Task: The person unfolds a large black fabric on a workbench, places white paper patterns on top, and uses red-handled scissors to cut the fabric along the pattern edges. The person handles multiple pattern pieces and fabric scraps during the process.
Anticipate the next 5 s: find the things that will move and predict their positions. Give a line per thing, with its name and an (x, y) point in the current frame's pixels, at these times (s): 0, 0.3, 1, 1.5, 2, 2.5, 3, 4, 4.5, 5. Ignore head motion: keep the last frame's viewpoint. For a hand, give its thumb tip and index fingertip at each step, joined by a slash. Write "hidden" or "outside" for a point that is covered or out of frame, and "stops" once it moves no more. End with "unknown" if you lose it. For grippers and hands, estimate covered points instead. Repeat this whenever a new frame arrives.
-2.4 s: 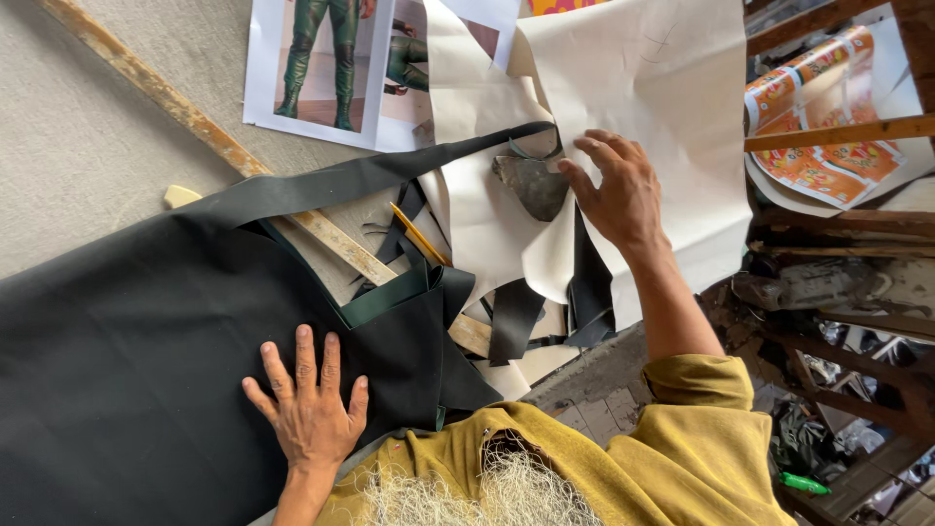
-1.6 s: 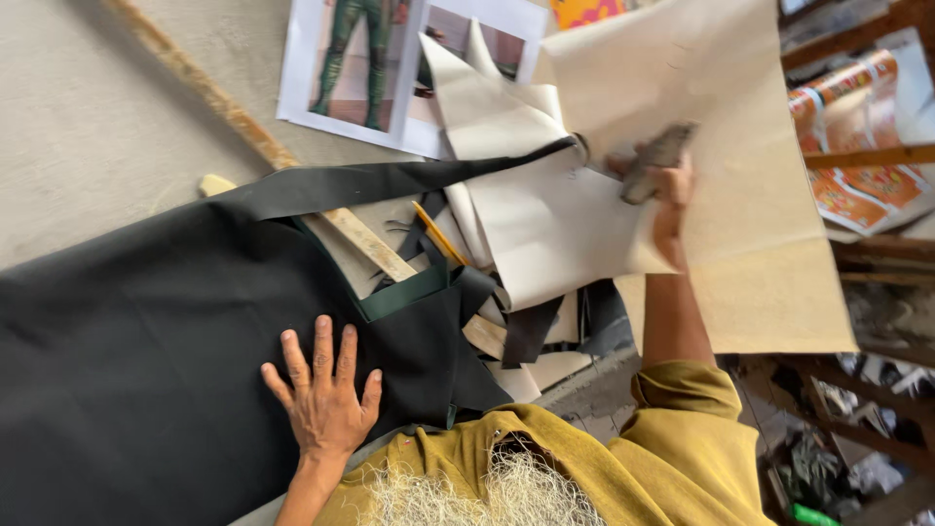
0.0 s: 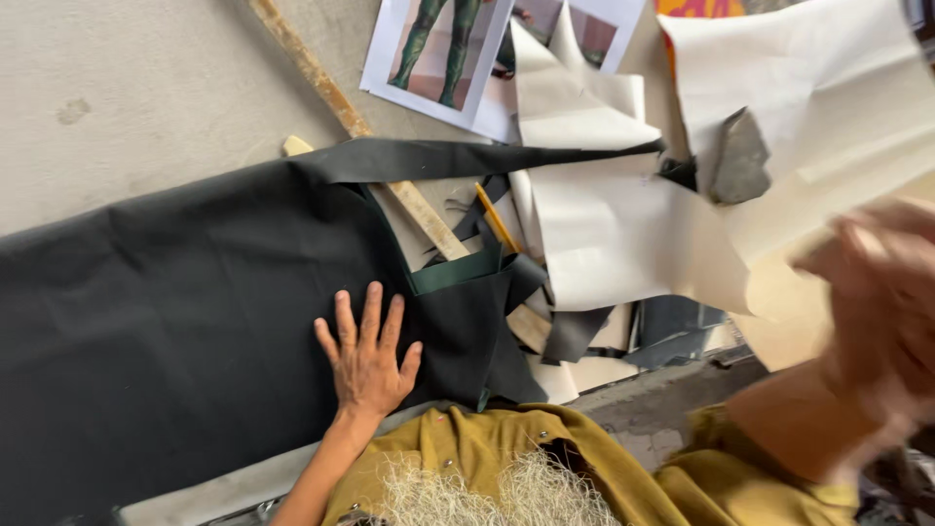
large black fabric: (205, 336) (205, 336) (205, 336) (205, 336) (205, 336) (205, 336) (188, 339) (187, 309) (157, 335) (163, 314)
large white paper sheet: (818, 161) (800, 162) (760, 165) stops
long curved wooden ruler: (358, 131) (358, 131) (358, 131) (358, 131) (376, 124) (512, 235) stops
left hand: (417, 344)/(397, 296) (416, 343)/(396, 295) (420, 345)/(401, 297) (422, 347)/(405, 298) (426, 347)/(408, 299) (415, 341)/(394, 294) (163, 447)/(124, 427) outside unknown

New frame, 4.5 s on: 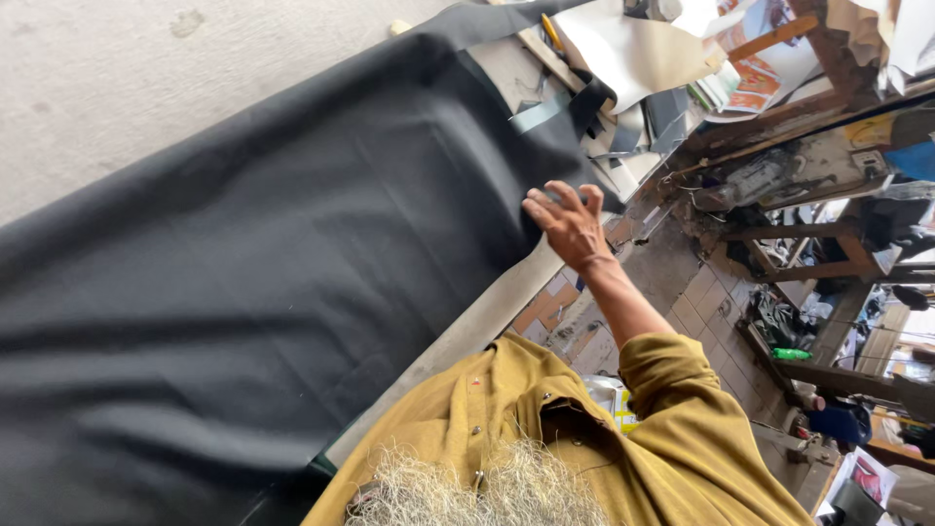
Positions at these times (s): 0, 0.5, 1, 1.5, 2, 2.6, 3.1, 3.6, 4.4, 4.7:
large black fabric: (241, 314) (231, 297) (213, 314) (236, 309) (256, 292) (252, 293) (282, 303) (272, 321) (296, 323) (276, 320)
right hand: (547, 204)/(520, 193) (546, 193)/(525, 183) (551, 162)/(542, 163) (544, 178)/(532, 164) (568, 157)/(551, 143) (534, 239)/(510, 243) (516, 183)/(497, 192) (517, 183)/(526, 172) (515, 186)/(528, 168) (617, 179)/(595, 170)

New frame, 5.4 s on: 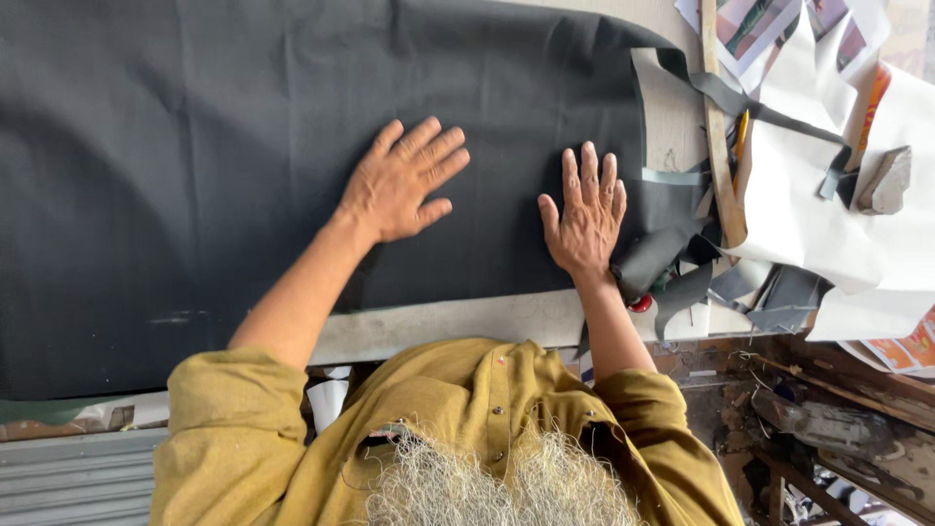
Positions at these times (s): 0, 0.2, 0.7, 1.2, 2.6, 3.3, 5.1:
large black fabric: (292, 175) (342, 175) (328, 164) stops
gray stone weight: (885, 181) (885, 181) (885, 181) (889, 177) (934, 225) stops
white pointed paper pattern piece: (796, 190) (796, 190) (796, 190) (796, 190) (799, 190) (575, 190) hidden
left hand: (450, 203)/(464, 149) (424, 107)/(426, 47) (496, 146)/(479, 76) (573, 270)/(578, 213) (571, 285)/(589, 223) (593, 308)/(571, 286) unknown
right hand: (538, 198)/(565, 153) (541, 202)/(572, 155) (551, 195)/(589, 148) (893, 158)/outside (778, 243)/(774, 205) (560, 246)/(541, 232) (660, 304)/(668, 292)

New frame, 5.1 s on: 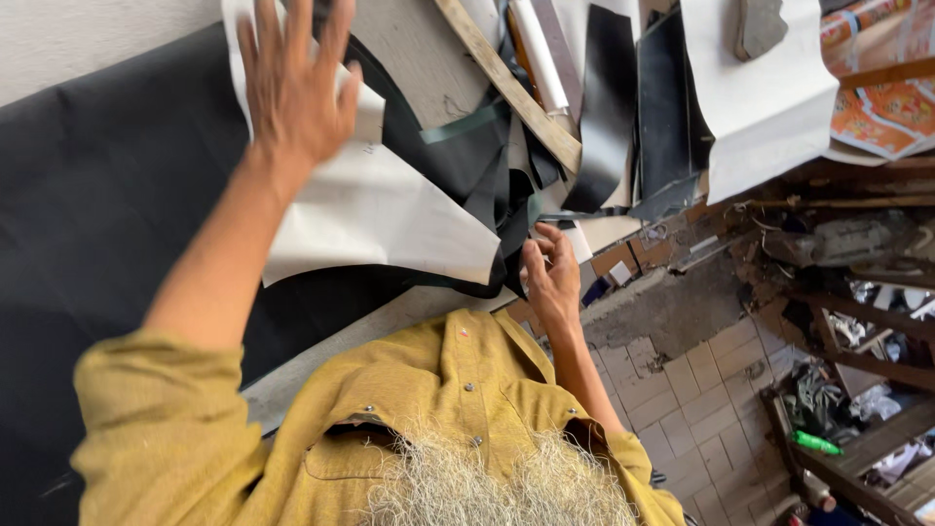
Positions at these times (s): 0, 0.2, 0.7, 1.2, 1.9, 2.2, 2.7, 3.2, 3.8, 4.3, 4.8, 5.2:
large black fabric: (146, 234) (146, 234) (146, 234) (146, 234) (208, 284) (263, 276) (263, 276) (366, 259) (357, 251) (97, 311) stops
white pointed paper pattern piece: hidden (337, 188) (302, 222) (181, 247) (219, 257) stops
red-handled scissors: hidden (535, 234) (653, 162) (656, 137) (656, 137) (656, 137) (653, 117) (677, 140) (539, 212) (556, 202) (665, 39) (672, 51)
black fabric scrap: (504, 234) (503, 240) (499, 230) (483, 237) (511, 271) (517, 291) (517, 291) (494, 275) (480, 266) (502, 291) hidden hidden
right hand: (526, 243)/(537, 224) (524, 230)/(524, 223) (701, 174)/(690, 178) (514, 251)/(527, 212) (559, 264)/(532, 210) (583, 337)/(558, 302) (652, 171)/(667, 153) (690, 178)/(683, 181) (566, 211)/(575, 190) (590, 203)/(602, 176) (678, 78)/(686, 66) (567, 137)/(564, 113)

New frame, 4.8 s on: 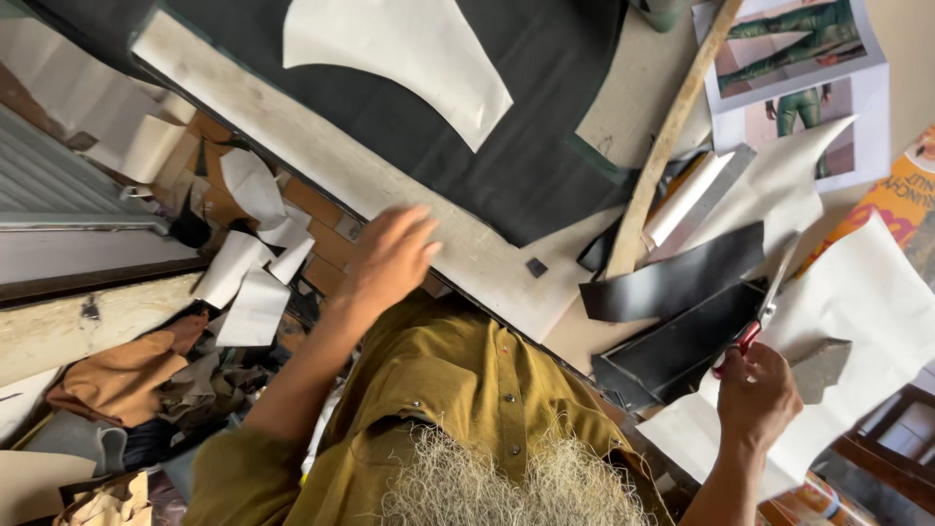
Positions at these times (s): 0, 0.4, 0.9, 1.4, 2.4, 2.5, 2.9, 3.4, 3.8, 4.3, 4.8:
white pointed paper pattern piece: (394, 44) (394, 44) outside (415, 37) (430, 61) (430, 61) (439, 70) (436, 87) (432, 95) (435, 86) (430, 87)
left hand: (438, 251)/(433, 232) (468, 198)/(481, 150) (376, 47)/outside (380, 72)/(384, 16) (419, 130)/(443, 81) (430, 134)/(456, 79) (456, 151)/(465, 94) (348, 81)/(354, 26) (335, 137)/(335, 75) (388, 171)/(412, 124) (386, 171)/(411, 126)
right hand: (734, 353)/(747, 355) (641, 274)/(658, 261) outside outside (542, 148)/(572, 133) (521, 175)/(546, 159) (464, 109)/(505, 72) (470, 123)/(513, 78) (471, 126)/(509, 81) (469, 122)/(511, 75) (529, 39)/outside

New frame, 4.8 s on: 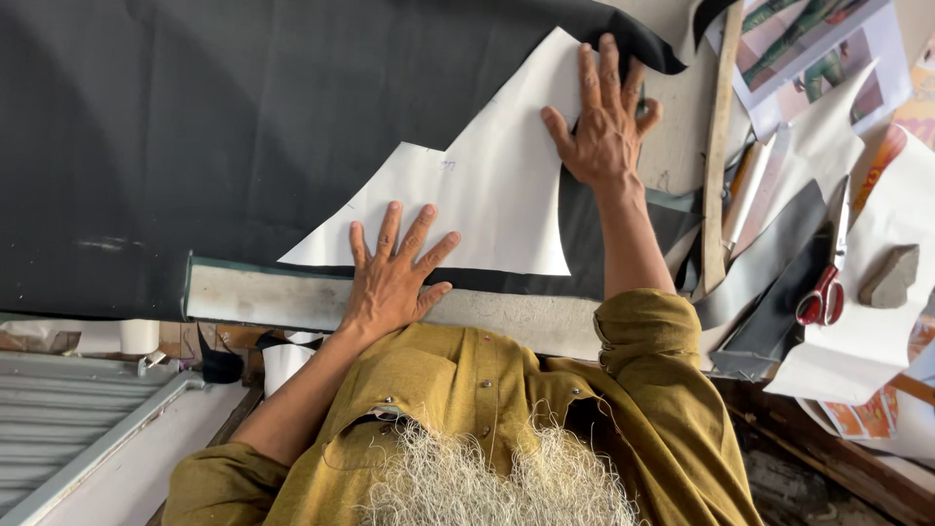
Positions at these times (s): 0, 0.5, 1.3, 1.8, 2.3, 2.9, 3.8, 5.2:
large black fabric: (278, 131) (278, 131) (262, 122) (250, 131) (278, 128) (293, 125) (259, 175) (259, 175)
left hand: (453, 285)/(455, 233) (543, 165)/(541, 149) (564, 171)/(579, 111) (565, 169)/(575, 108) (567, 169)/(580, 109) (570, 175)/(585, 114) (447, 252)/(446, 191) (433, 254)/(434, 198)
right hand: (537, 107)/(583, 37) (532, 94)/(585, 17) (595, 40)/(603, 10) (616, 54)/(622, 23) (629, 64)/(682, 40) (629, 30)/(656, 8) (520, 128)/(571, 56) (487, 133)/(540, 71)

